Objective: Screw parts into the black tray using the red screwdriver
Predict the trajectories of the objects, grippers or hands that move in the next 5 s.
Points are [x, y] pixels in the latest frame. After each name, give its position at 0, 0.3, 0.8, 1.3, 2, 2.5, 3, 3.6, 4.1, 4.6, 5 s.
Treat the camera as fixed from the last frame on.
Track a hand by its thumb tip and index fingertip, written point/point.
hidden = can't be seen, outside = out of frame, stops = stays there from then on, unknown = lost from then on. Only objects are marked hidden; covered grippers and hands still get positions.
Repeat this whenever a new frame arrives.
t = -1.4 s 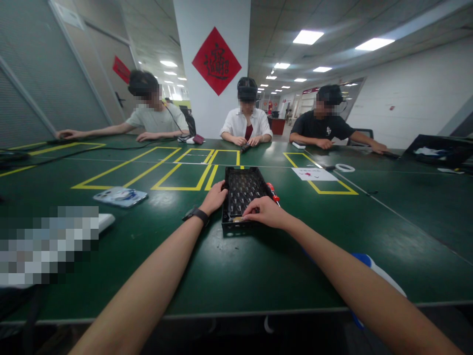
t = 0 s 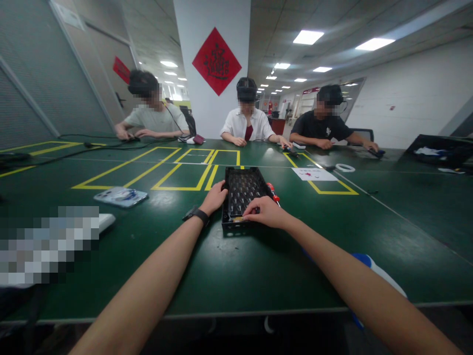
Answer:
red and black screwdriver: [273, 192] [273, 192] [273, 192] [273, 192] [273, 192] [273, 192] [273, 192] [273, 192] [270, 189] [246, 172] [256, 175]
left hand: [225, 191]/[227, 181] [225, 190]/[227, 181] [226, 190]/[228, 180] [225, 191]/[225, 181] [226, 191]/[227, 182] [224, 191]/[227, 182] [225, 192]/[226, 181] [225, 191]/[226, 181] [225, 191]/[227, 182] [232, 197]/[234, 202] [239, 207]/[239, 206]
right hand: [245, 219]/[244, 217] [245, 218]/[244, 218] [245, 218]/[244, 218] [244, 209]/[246, 211] [245, 193]/[246, 194] [233, 213]/[232, 211] [233, 217]/[232, 218] [232, 216]/[230, 215] [272, 198]/[276, 199] [244, 176]/[242, 178] [251, 183]/[247, 178]

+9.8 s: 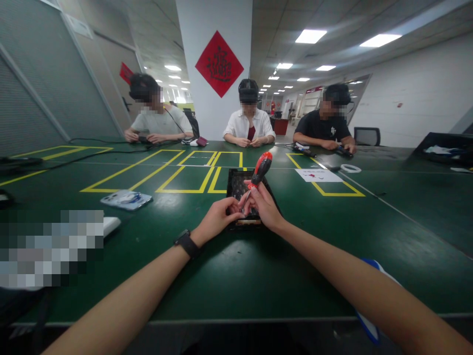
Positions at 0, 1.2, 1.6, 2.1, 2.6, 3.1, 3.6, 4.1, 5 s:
red and black screwdriver: [256, 178] [256, 180] [256, 179] [257, 180] [257, 178] [256, 177] [257, 177] [258, 177] [279, 187]
left hand: [244, 215]/[241, 212] [240, 211]/[240, 214] [243, 214]/[239, 215] [242, 213]/[238, 213] [242, 213]/[239, 213] [242, 213]/[242, 213] [241, 211]/[242, 213] [241, 210]/[241, 212] [228, 195]/[225, 199]
right hand: [254, 189]/[246, 183] [254, 189]/[246, 184] [253, 189]/[246, 184] [253, 190]/[246, 183] [253, 189]/[246, 183] [254, 189]/[246, 183] [254, 189]/[247, 183] [254, 189]/[247, 183] [280, 189]/[284, 196]

